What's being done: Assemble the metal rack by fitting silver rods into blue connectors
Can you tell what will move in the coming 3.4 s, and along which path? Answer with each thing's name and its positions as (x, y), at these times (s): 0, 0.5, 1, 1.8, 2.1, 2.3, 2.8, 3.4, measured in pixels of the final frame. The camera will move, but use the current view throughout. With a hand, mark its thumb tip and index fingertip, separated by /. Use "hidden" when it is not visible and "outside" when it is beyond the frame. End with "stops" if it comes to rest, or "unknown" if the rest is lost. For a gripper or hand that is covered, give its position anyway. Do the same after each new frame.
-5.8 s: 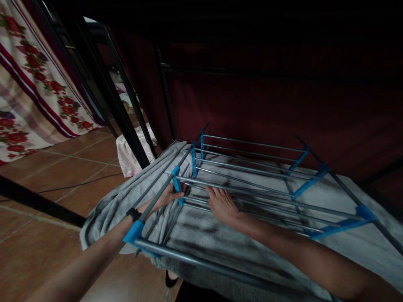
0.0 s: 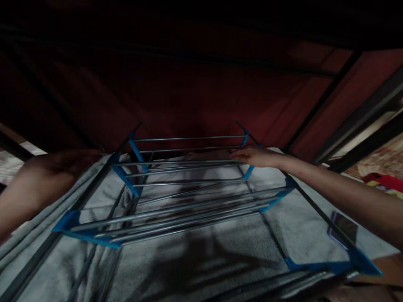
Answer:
silver metal rack with blue connectors: (192, 200) (195, 196) (195, 190) stops
right hand: (234, 161)/(228, 163) (277, 166)/(274, 164) unknown

